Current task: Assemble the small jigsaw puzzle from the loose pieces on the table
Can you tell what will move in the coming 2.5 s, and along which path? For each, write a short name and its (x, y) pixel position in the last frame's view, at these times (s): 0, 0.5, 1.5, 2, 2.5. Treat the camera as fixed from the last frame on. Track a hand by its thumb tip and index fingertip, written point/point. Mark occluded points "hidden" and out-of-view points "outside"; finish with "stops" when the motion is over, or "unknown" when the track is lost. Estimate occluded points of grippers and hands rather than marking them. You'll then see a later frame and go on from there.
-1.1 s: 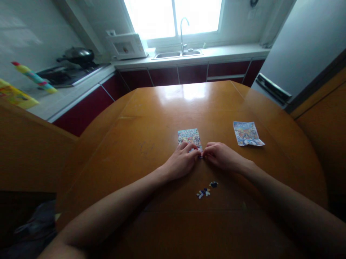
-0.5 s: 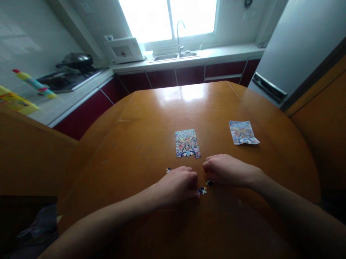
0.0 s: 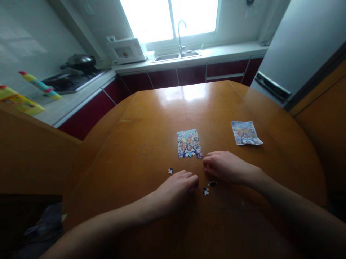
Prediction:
left hand: (192, 187)/(193, 189) (185, 160)/(185, 161) (179, 161)/(180, 161) (173, 142)/(176, 143) (175, 145)/(178, 146)
right hand: (207, 169)/(209, 172) (198, 159)/(199, 164) (188, 167)/(181, 162) (181, 166)/(178, 167) (174, 176)/(172, 175)

